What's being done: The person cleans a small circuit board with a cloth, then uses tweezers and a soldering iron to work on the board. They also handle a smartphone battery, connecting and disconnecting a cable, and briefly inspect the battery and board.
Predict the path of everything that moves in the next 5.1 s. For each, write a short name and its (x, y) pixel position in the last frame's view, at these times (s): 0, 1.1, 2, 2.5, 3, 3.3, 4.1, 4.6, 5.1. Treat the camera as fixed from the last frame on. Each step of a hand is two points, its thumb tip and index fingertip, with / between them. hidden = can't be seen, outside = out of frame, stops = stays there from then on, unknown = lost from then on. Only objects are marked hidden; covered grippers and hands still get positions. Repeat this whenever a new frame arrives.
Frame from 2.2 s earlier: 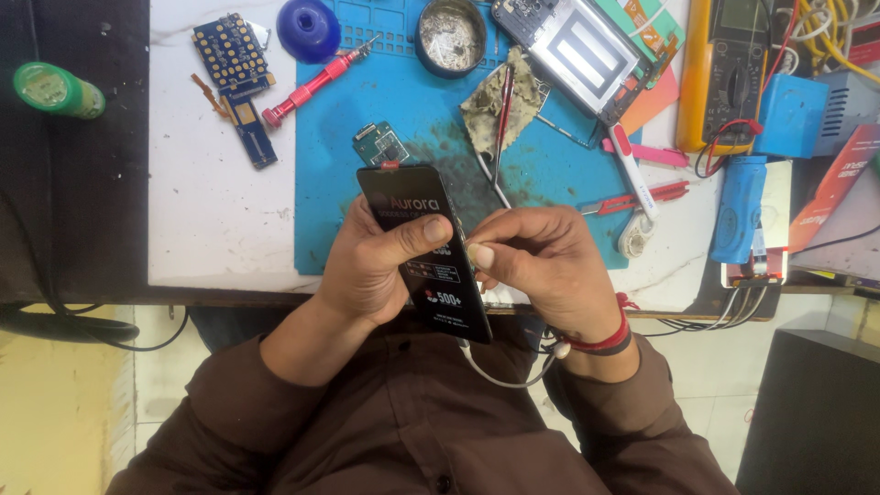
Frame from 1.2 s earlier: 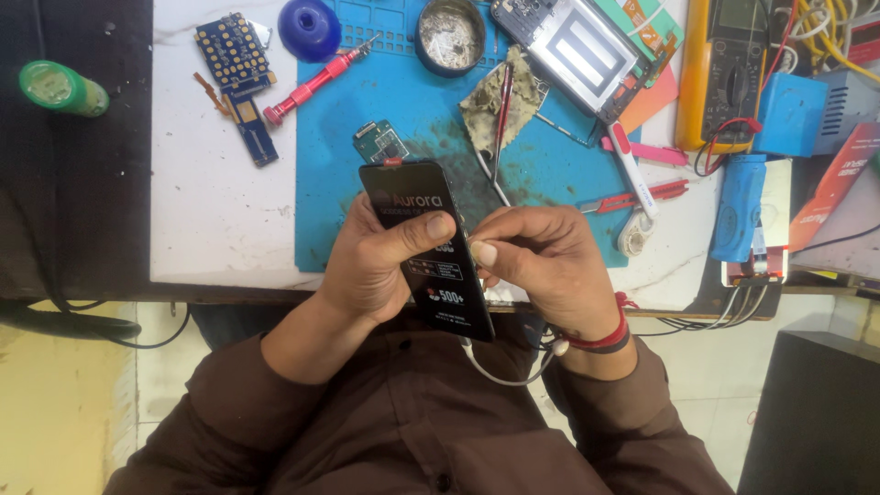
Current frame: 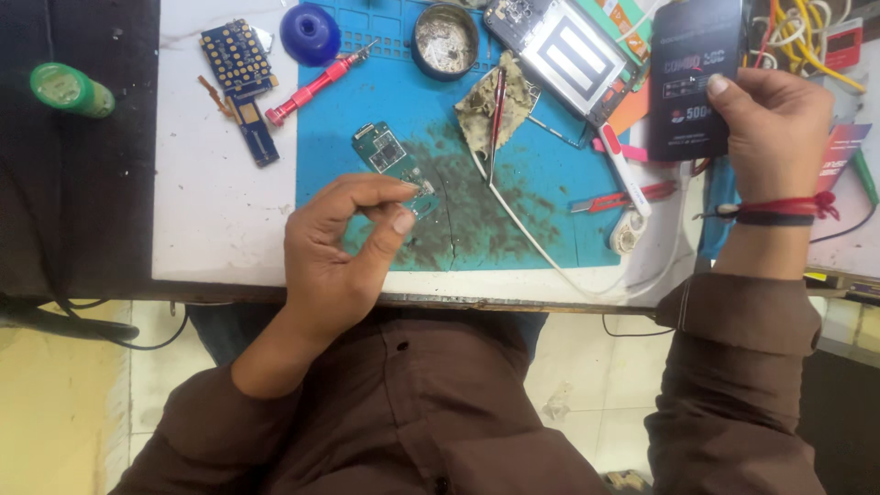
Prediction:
black smartphone with printed screen film: (694, 80) (671, 72) stops
stained cleaning cloth: (495, 107) (495, 107) (542, 139) (467, 151) (463, 154) (465, 149) (460, 156) (316, 126) (219, 80)
red tweezers: (496, 122) (497, 112) (570, 186) (501, 231) (498, 231) (498, 228) (500, 227) (546, 212) (474, 217)
small green circuit board: (395, 165) (395, 165) (392, 158) (384, 147) (383, 145) (385, 143) (382, 146) (398, 161) (387, 158)
left hand: (407, 219)/(409, 196) (405, 204)/(394, 155) (412, 202)/(403, 157) (417, 208)/(408, 157) (418, 208)/(408, 158) (417, 209)/(408, 158) (417, 208)/(409, 156) (257, 133)/(273, 107) (408, 207)/(399, 172)
right hand: (717, 91)/(720, 76) (501, 144)/(513, 153) (520, 162)/(532, 152) (450, 206)/(456, 191) (445, 204)/(451, 191) (449, 202)/(454, 190) (448, 202)/(454, 190) (509, 195)/(515, 186) (433, 200)/(443, 177)

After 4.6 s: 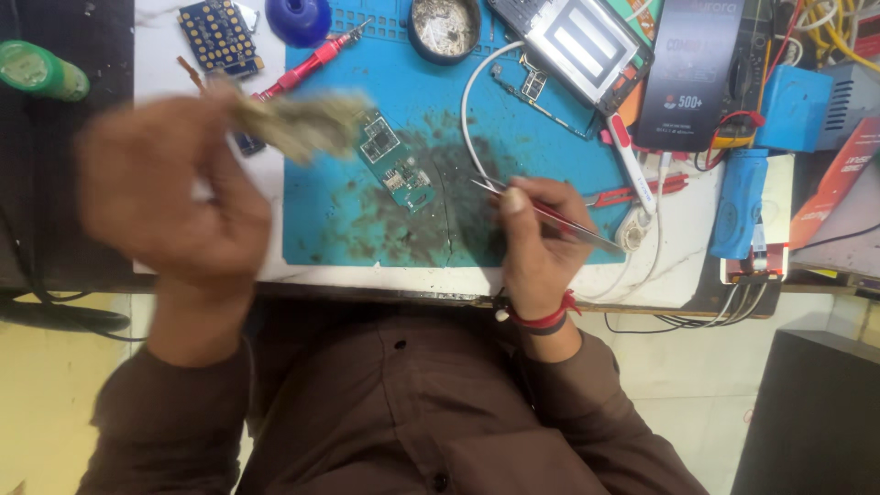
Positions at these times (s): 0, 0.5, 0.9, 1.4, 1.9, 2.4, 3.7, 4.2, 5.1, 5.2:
stained cleaning cloth: (305, 121) (200, 69) stops
red tweezers: (547, 216) (472, 219) (476, 222) (476, 222) (472, 226) (471, 227) (459, 236) (489, 223) (472, 227) (469, 228)
small green circuit board: (392, 162) (382, 157) (381, 157) (379, 156) (380, 155) (378, 152) (382, 151) (398, 189) (386, 172) (385, 172)
left hand: (240, 130)/(257, 102) (403, 208)/(394, 171) (404, 206)/(393, 171) (405, 205)/(392, 170) (404, 206)/(392, 166) (403, 208)/(391, 157) (388, 210)/(387, 154) (383, 207)/(407, 141) (394, 209)/(395, 184) (393, 208)/(396, 184)
right hand: (510, 197)/(516, 188) (429, 202)/(440, 178) (432, 201)/(438, 182) (433, 200)/(438, 182) (430, 209)/(434, 190) (425, 213)/(428, 194) (421, 218)/(424, 200) (449, 198)/(461, 179) (436, 210)/(432, 190) (436, 210)/(433, 190)

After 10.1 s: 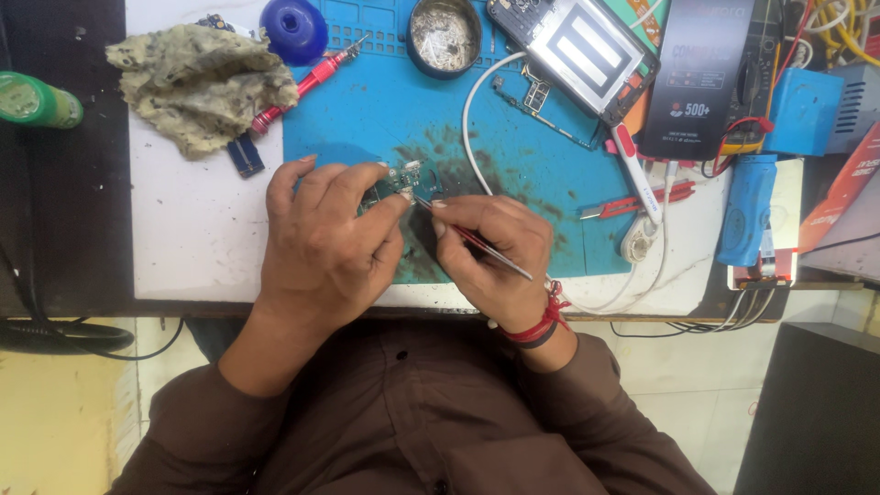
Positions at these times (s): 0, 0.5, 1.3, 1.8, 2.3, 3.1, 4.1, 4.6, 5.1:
red tweezers: (476, 241) (476, 238) (459, 268) (257, 331) outside (285, 73) (247, 49) (254, 53) (261, 54)
small green circuit board: (392, 184) (392, 185) (368, 215) stops
black soldering iron: hidden hidden hidden hidden (556, 88) (497, 183) (429, 172) stops
pink-red precision screwdriver: (314, 78) (314, 78) (314, 78) (314, 78) (314, 78) (348, 81) (358, 179) stops
left hand: (393, 221)/(400, 196) (393, 222)/(401, 196) (393, 256)/(425, 222) (329, 361)/(304, 331) outside/(79, 453) (325, 64)/(299, 78) (311, 36)/(294, 50) (307, 43)/(293, 59) (309, 41)/(294, 58)
right hand: (448, 226)/(441, 208) (446, 225)/(440, 207) (423, 265)/(425, 238) unknown

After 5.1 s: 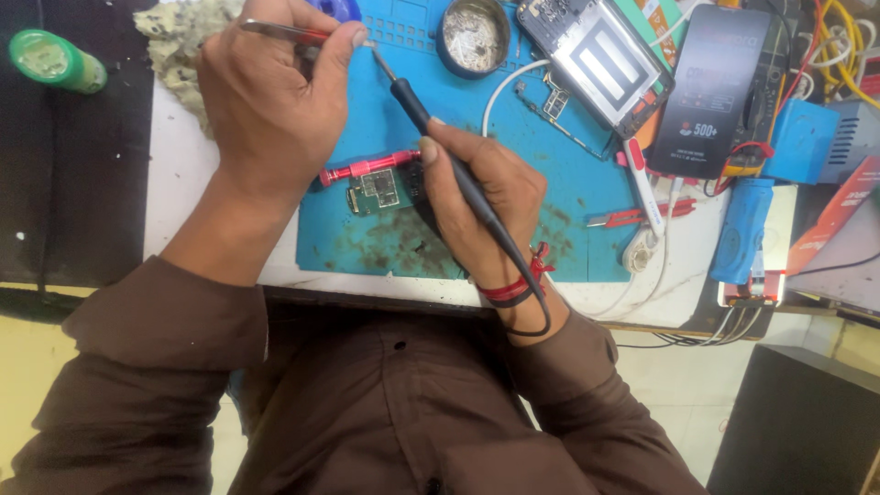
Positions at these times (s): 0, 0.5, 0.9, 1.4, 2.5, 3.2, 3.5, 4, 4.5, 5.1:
red tweezers: (298, 33) (303, 38) (303, 37) (310, 45) (363, 215) stops
black soldering iron: (448, 162) (457, 163) (454, 160) (463, 167) (497, 275) (507, 269) stops
left hand: (346, 27)/(330, 41) (356, 30)/(334, 45) (352, 33)/(332, 47) (354, 40)/(327, 57) (412, 199)/(403, 185) stops
right hand: (432, 146)/(441, 125) (439, 139)/(446, 118) (441, 141)/(448, 118) (443, 139)/(448, 119) (468, 252)/(483, 244) (478, 248)/(488, 238) stops

